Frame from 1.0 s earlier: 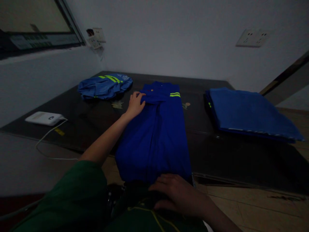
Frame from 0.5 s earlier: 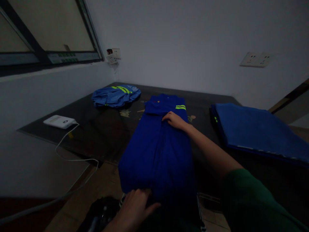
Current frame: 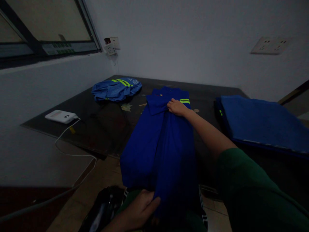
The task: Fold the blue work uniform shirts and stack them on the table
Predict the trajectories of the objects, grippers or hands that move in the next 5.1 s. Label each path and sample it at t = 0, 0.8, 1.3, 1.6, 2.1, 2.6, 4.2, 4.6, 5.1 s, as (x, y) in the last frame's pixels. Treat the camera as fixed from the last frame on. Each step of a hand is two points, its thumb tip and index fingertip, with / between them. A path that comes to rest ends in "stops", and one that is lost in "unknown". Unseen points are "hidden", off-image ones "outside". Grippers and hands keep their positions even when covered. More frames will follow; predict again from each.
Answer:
dark blue work shirt with reflective stripes: (163, 137) (163, 134) (163, 133) (162, 133) (163, 131) (164, 134) (162, 126) (165, 124) (164, 122)
left hand: (161, 197)/(157, 212) (159, 180)/(155, 194) (154, 180)/(154, 185) (158, 181)/(155, 192) (159, 176)/(156, 186) (156, 176)/(153, 185) unknown
right hand: (169, 109)/(168, 108) (161, 114)/(165, 116) (160, 115)/(162, 116) (158, 118)/(161, 119) (203, 185)/(207, 204) (185, 192)/(189, 199) (182, 163)/(177, 146) (191, 108)/(188, 111) (185, 92)/(184, 95)

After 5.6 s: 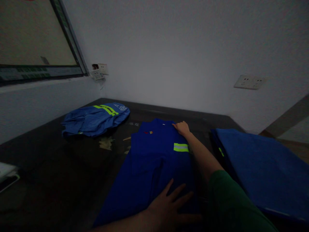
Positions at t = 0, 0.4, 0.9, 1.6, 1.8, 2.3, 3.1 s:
dark blue work shirt with reflective stripes: (156, 170) (157, 174) (153, 188) (154, 191) (153, 188) stops
left hand: outside/(204, 220) outside/(203, 217) (141, 171)/(148, 164) (156, 165)/(161, 161) (162, 173)/(168, 168) (164, 178)/(166, 173) (161, 173)/(166, 171)
right hand: (173, 125)/(177, 129) (172, 124)/(172, 124) (168, 170)/(164, 170) (172, 167)/(168, 166) (173, 168)/(168, 167) (169, 167)/(167, 167) (167, 167)/(167, 165)

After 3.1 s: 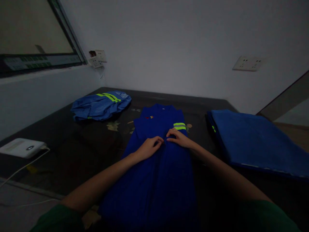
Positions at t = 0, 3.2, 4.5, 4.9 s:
left hand: (162, 143)/(166, 142) (157, 142)/(160, 144) (160, 137)/(163, 133) (160, 138)/(160, 137)

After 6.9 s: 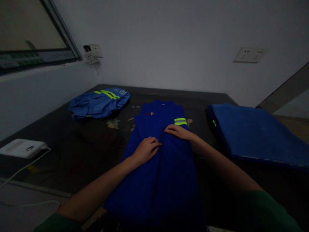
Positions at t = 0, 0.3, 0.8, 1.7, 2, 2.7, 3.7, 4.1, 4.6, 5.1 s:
dark blue work shirt with reflective stripes: (158, 148) (157, 147) (157, 147) (157, 146) (157, 147) (157, 147) (158, 140) (158, 140) (158, 145) (158, 150)
left hand: (157, 148)/(162, 146) (157, 148)/(162, 147) (161, 148)/(164, 142) (161, 165)/(168, 151) (161, 166)/(167, 151) (165, 170)/(169, 151) (161, 162)/(171, 149) (161, 163)/(171, 149) (163, 163)/(171, 148) (162, 151)/(163, 141)
right hand: (165, 133)/(164, 134) (162, 137)/(163, 136) (170, 124)/(169, 119) (161, 135)/(162, 135) (161, 132)/(162, 132) (157, 132)/(155, 125) (175, 106)/(177, 107) (176, 105)/(177, 104) (174, 114)/(177, 111) (166, 133)/(167, 133)

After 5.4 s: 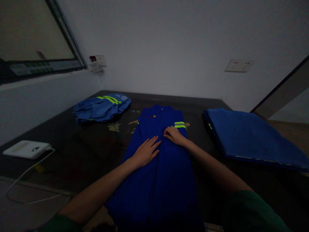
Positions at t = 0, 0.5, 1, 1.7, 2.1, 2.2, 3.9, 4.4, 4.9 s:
dark blue work shirt with reflective stripes: (156, 151) (156, 150) (156, 158) (155, 171) (154, 196) (156, 209) (172, 180) (164, 163) (162, 157)
left hand: (159, 151)/(161, 142) (161, 155)/(165, 147) (153, 179)/(160, 160) (115, 210)/(130, 221) outside/(119, 228) outside (132, 127)/(133, 117) (141, 130)/(141, 135) (140, 129)/(138, 127)
right hand: (163, 135)/(165, 135) (162, 136)/(164, 135) (168, 142)/(166, 136) outside outside outside (220, 134)/(215, 117) (186, 132)/(184, 132) (182, 128)/(184, 127)

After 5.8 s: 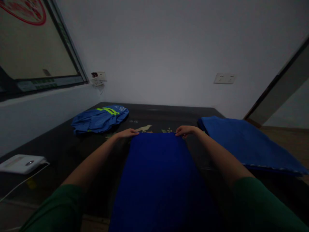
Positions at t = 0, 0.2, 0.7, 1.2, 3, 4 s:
dark blue work shirt with reflective stripes: (159, 173) (159, 170) (160, 171) (160, 169) (161, 152) (161, 151)
left hand: (139, 134)/(138, 137) (138, 135)/(135, 137) (139, 134)/(138, 133) (154, 158)/(158, 149) (140, 131)/(140, 130) (149, 134)/(150, 128)
right hand: (175, 137)/(178, 137) (176, 137)/(181, 136) (176, 135)/(179, 134) (169, 145)/(168, 138) (183, 132)/(183, 130) (170, 133)/(170, 127)

